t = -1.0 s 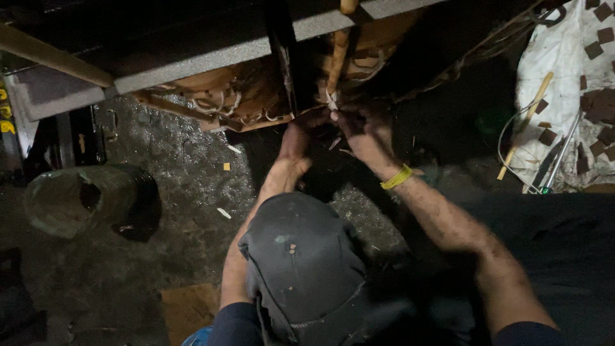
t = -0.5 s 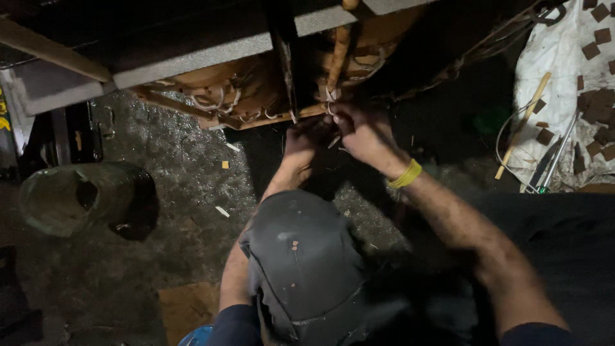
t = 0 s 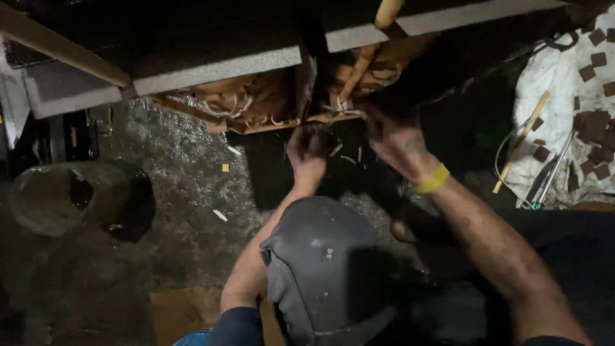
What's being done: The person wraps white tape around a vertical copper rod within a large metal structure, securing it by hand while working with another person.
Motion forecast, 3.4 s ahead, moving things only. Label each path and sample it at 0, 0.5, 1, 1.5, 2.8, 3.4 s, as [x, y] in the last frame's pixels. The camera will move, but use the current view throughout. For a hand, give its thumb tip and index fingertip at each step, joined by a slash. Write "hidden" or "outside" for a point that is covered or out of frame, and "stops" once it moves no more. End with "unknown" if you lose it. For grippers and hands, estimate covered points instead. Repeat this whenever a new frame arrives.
white tape strip: [345, 105] [381, 148] [341, 144] [338, 99] [333, 105] hidden
dark metal scissors: hidden hidden outside hidden [363, 112] hidden
left hand: [319, 132]/[318, 122] [326, 151]/[331, 138] [337, 112]/[331, 108] [331, 118]/[337, 103] [330, 132]/[333, 121] [330, 139]/[329, 132]
right hand: [376, 124]/[365, 106] [376, 124]/[367, 121] [371, 164]/[365, 150] unknown

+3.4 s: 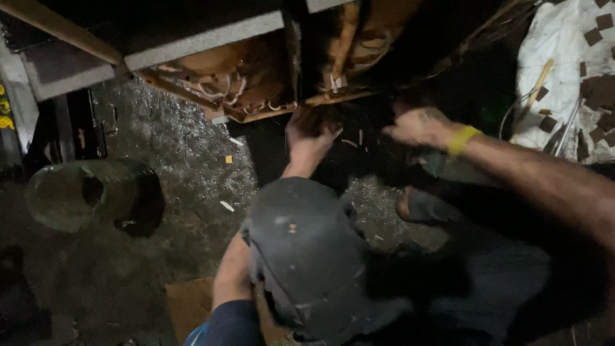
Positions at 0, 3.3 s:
left hand: [323, 122]/[321, 115] [307, 254]/[305, 228]
right hand: [386, 130]/[410, 141] [342, 88]/outside

